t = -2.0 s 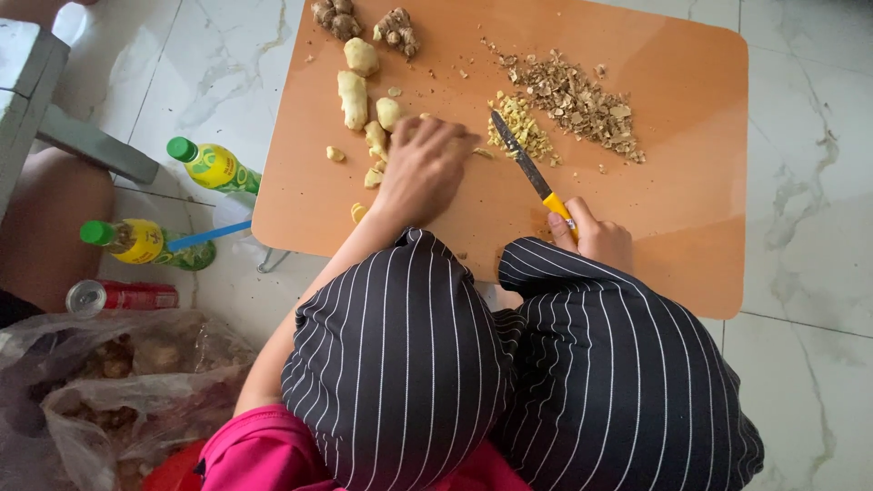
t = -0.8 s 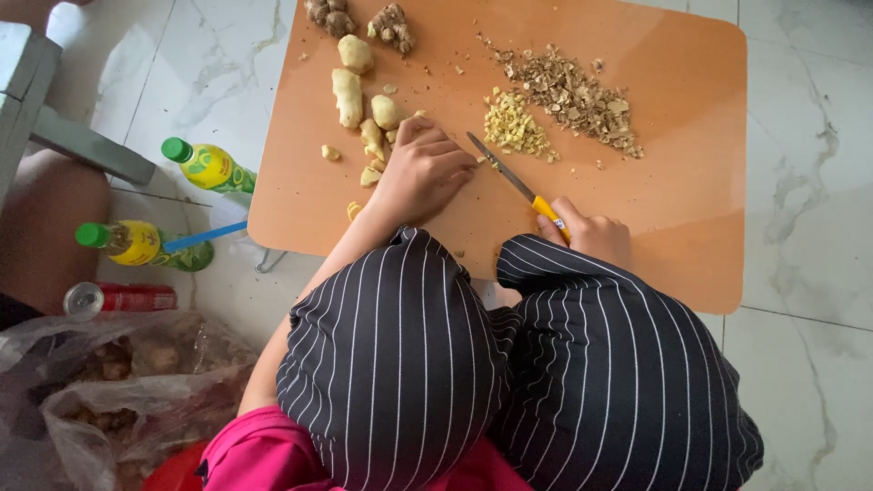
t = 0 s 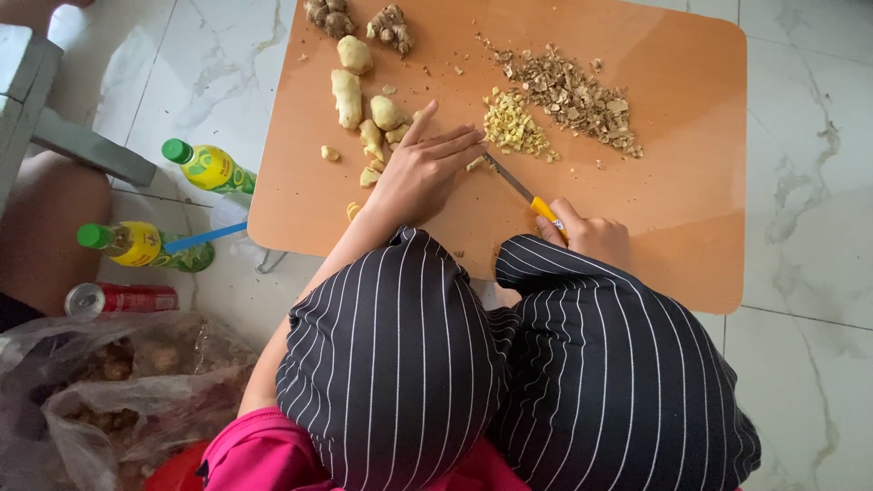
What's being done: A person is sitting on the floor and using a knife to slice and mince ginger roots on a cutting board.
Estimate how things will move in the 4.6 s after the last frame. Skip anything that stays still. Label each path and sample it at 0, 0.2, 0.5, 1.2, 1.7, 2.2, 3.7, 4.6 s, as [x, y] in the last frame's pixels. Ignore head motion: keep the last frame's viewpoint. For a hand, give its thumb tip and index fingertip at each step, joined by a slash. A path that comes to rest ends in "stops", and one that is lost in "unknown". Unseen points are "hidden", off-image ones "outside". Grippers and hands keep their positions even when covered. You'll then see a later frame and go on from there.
left hand: [460, 158]/[487, 149] [457, 157]/[483, 148] [466, 159]/[475, 153] [458, 159]/[479, 154] [461, 160]/[462, 163] [457, 148]/[473, 138] [467, 164]/[476, 138] [457, 157]/[457, 157]

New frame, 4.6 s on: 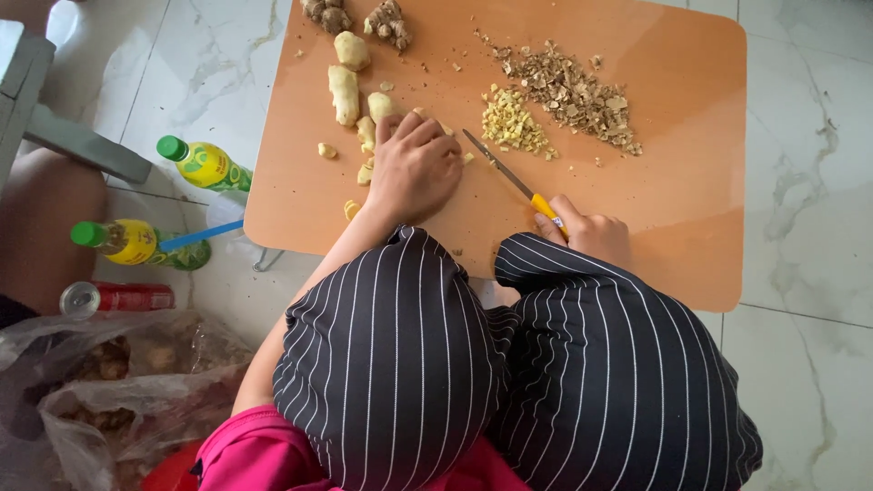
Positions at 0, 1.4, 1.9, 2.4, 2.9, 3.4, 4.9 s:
left hand: [456, 154]/[456, 154] [467, 153]/[460, 152] [470, 150]/[463, 150] [468, 156]/[463, 157] [469, 157]/[462, 155] [463, 151]/[466, 148] [466, 146]/[471, 139]

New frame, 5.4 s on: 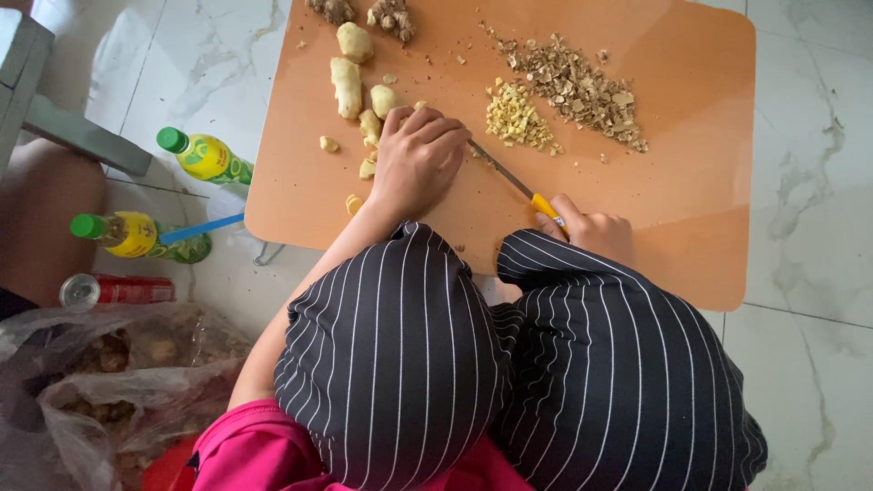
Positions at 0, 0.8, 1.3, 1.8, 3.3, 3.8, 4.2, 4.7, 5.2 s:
yellow-handled knife: [520, 185] [524, 178] [529, 176] [524, 181] [532, 175] [525, 185] [527, 183] [547, 171] [544, 174]
slice of peeled ginger: hidden [420, 106] [420, 106] [420, 106] [420, 106] [420, 106] [432, 115] [447, 126] [451, 126]
left hand: [463, 135]/[466, 140] [458, 141]/[471, 133] [470, 147]/[473, 147] [448, 128]/[459, 127] [467, 142]/[464, 143] [476, 146]/[464, 142] [465, 129]/[470, 131] [437, 126]/[454, 112] [439, 134]/[452, 111]
right hand: [539, 217]/[560, 216] [543, 215]/[562, 211] [542, 211]/[564, 212] [540, 214]/[562, 217] [548, 208]/[561, 214] [542, 215]/[559, 217] [541, 216]/[562, 217] [552, 207]/[570, 212] [553, 206]/[566, 214]

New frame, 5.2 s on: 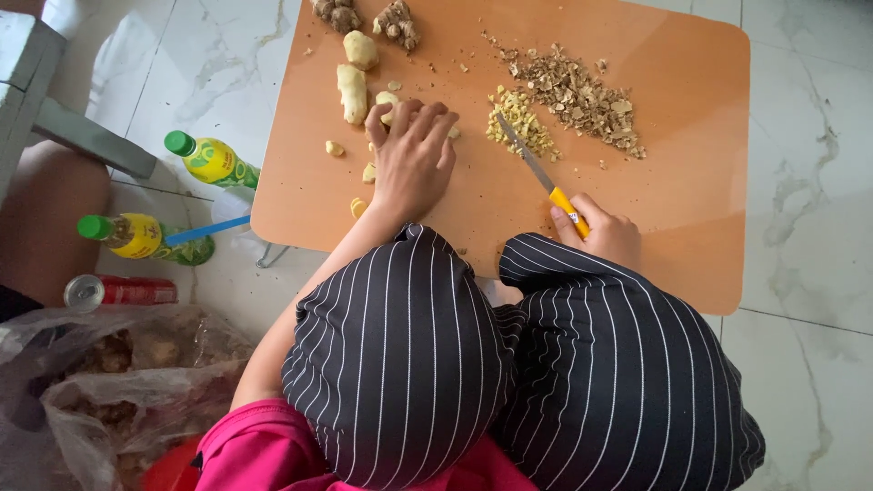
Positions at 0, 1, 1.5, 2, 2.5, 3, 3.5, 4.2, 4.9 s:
yellow-handled knife: [544, 179] [542, 177] [518, 187] [518, 191] [517, 193] [518, 195] [517, 190] [518, 191] [534, 178]
slice of peeled ginger: [453, 131] [464, 148] [471, 154] stops
left hand: [441, 139]/[454, 117] [459, 148]/[463, 132] [459, 149]/[460, 143] [451, 147]/[473, 143] [458, 152]/[473, 146] [467, 158]/[470, 152] [470, 157]/[469, 147] [456, 146]/[470, 141] [457, 145]/[460, 142]
right hand: [554, 210]/[567, 218] [553, 211]/[567, 219] [535, 221]/[556, 219] [535, 219]/[558, 221] [535, 222]/[557, 221] [532, 227]/[557, 219] [535, 223]/[560, 216] [532, 220]/[559, 219] [543, 214]/[561, 217]

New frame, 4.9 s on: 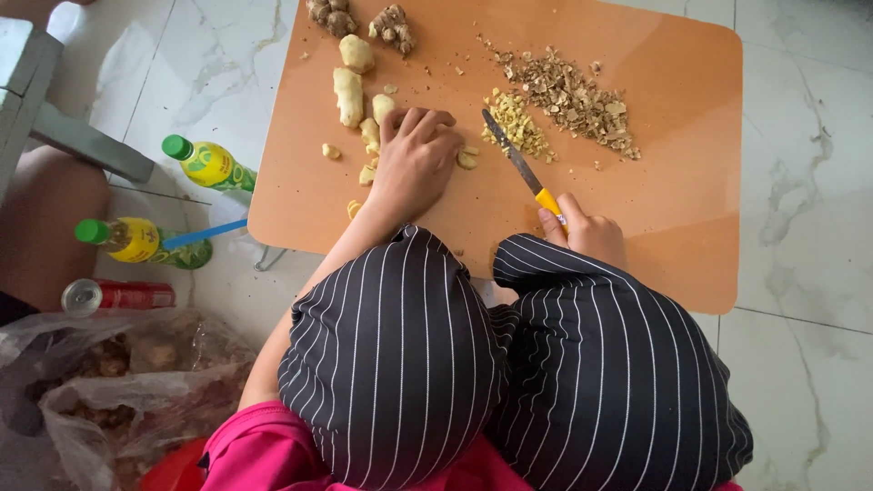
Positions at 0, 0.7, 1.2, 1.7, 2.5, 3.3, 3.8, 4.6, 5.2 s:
yellow-handled knife: [531, 179] [547, 210] [545, 190] [536, 200] [546, 184] [550, 185] [541, 194] stops
slice of peeled ginger: [467, 160] [470, 161] [481, 164] [491, 167] stops
left hand: [454, 146]/[457, 143] [452, 136]/[457, 136] [470, 160]/[476, 164] [480, 173]/[479, 170] [461, 180]/[465, 171] [511, 128]/[498, 118] [478, 132]/[501, 134] [485, 161]/[492, 156] [492, 164]/[495, 150]
right hand: [540, 213]/[558, 216] [563, 248]/[583, 247] [552, 224]/[573, 230] [545, 228]/[567, 235] [553, 219]/[570, 229] [559, 219]/[575, 228] [550, 225]/[565, 231] [548, 230]/[571, 235] [549, 228]/[571, 233]

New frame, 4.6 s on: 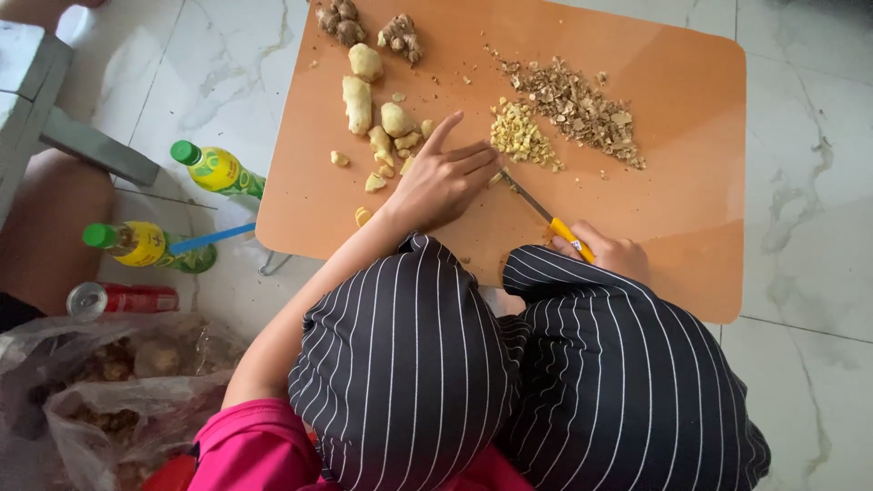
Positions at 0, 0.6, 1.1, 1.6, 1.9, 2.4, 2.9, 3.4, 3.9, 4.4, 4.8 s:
left hand: [489, 173]/[495, 167] [496, 175]/[498, 162] [488, 170]/[492, 171] [489, 174]/[487, 173] [494, 176]/[489, 171] [482, 162]/[498, 156] [482, 165]/[478, 177] [486, 175]/[478, 178] [482, 164]/[487, 169] [481, 170]/[476, 177] [481, 179]/[475, 179]

